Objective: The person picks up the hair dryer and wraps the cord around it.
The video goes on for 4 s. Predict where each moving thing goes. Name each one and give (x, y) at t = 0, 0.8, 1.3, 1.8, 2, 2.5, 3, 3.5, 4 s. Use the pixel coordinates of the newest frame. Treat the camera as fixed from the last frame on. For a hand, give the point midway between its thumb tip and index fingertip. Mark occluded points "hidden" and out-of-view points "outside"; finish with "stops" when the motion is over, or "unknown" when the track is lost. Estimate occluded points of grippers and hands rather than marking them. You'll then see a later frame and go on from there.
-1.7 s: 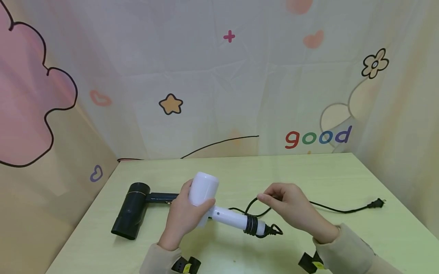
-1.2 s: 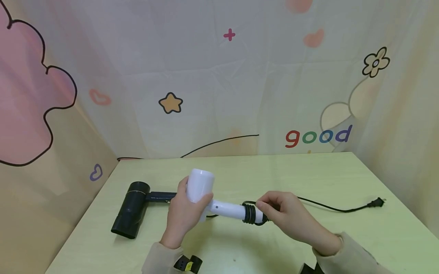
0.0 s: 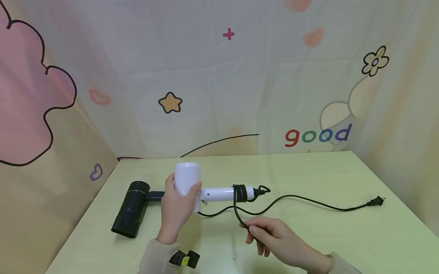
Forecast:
white hair dryer: (206, 195) (207, 195) (210, 200) (213, 206) (216, 209) (224, 217) (226, 216) (227, 206) (233, 204)
left hand: (192, 175) (193, 175) (199, 178) (204, 181) (208, 182) (217, 186) (219, 185) (218, 178) (224, 176)
right hand: (246, 222) (249, 220) (253, 213) (256, 207) (255, 203) (253, 207) (252, 208) (247, 210) (255, 209)

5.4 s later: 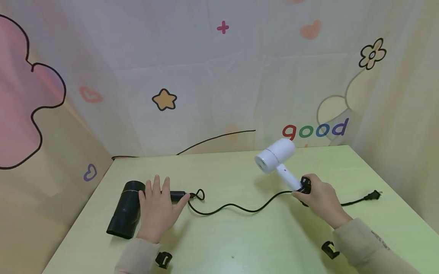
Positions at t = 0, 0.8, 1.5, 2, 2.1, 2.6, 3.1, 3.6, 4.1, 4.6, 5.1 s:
white hair dryer: (283, 170) (295, 159) (299, 157) stops
black hair dryer: (137, 197) (141, 196) (137, 198) (136, 197) (135, 196) (138, 191) (146, 186) (160, 181) (176, 176) (186, 178) (185, 176)
left hand: (183, 182) (145, 190) (139, 199) (138, 201) (138, 200) (141, 193) (146, 187) (161, 182) (176, 178) (184, 179) (184, 178)
right hand: (296, 183) (300, 170) (302, 168) (300, 169) (300, 170) (302, 171) (293, 161) (253, 178) (226, 188) (227, 184) (229, 190)

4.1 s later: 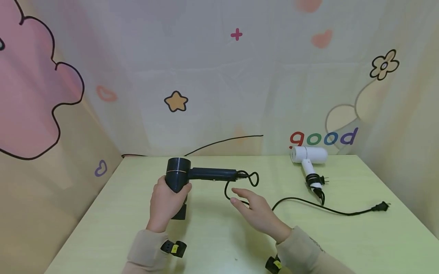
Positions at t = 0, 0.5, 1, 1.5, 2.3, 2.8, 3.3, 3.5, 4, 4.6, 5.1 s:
black hair dryer: (185, 175) (194, 177) (193, 175) (194, 175) (199, 174) (206, 179) (210, 185) (211, 186) (210, 189) (207, 190) (206, 187)
left hand: (183, 178) (191, 179) (191, 178) (192, 177) (198, 177) (205, 181) (208, 185) (208, 186) (207, 188) (205, 189) (203, 184)
right hand: (232, 190) (233, 187) (235, 192) (226, 215) (234, 220) (243, 206) (259, 201) (259, 193) (262, 180) (262, 176) (259, 181)

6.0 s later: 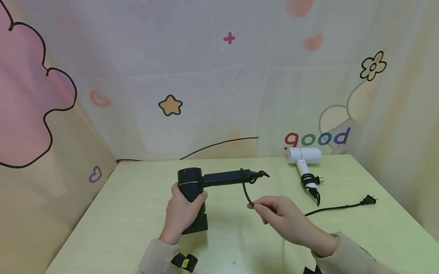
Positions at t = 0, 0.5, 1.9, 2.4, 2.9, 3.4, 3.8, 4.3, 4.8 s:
black hair dryer: (198, 183) (193, 181) (200, 188) (202, 192) (205, 196) (208, 196) (205, 193) (201, 188) (195, 185)
left hand: (196, 183) (193, 183) (198, 187) (200, 188) (203, 192) (204, 192) (201, 189) (198, 185) (193, 183)
right hand: (254, 207) (256, 222) (257, 194) (262, 190) (261, 186) (260, 179) (256, 182) (254, 186) (252, 196)

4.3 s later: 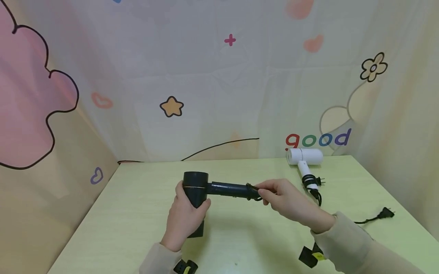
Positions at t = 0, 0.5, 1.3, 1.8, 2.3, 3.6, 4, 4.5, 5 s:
black hair dryer: (202, 189) (197, 186) (190, 183) (193, 184) (196, 187) (210, 198) (213, 200) (208, 196) (204, 190)
left hand: (199, 186) (195, 184) (189, 182) (191, 183) (195, 185) (208, 193) (209, 195) (204, 191) (200, 187)
right hand: (255, 187) (254, 196) (252, 215) (251, 213) (256, 205) (265, 179) (264, 178) (260, 186) (257, 195)

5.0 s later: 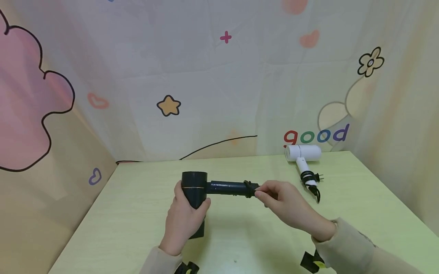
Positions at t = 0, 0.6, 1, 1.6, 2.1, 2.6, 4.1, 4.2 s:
black hair dryer: (202, 189) (189, 183) (184, 181) (188, 182) (194, 186) (197, 188) (209, 210) (209, 210)
left hand: (198, 185) (187, 182) (184, 181) (187, 181) (193, 184) (196, 185) (208, 203) (207, 203)
right hand: (255, 192) (251, 211) (249, 220) (251, 212) (255, 199) (258, 192) (265, 179) (266, 178)

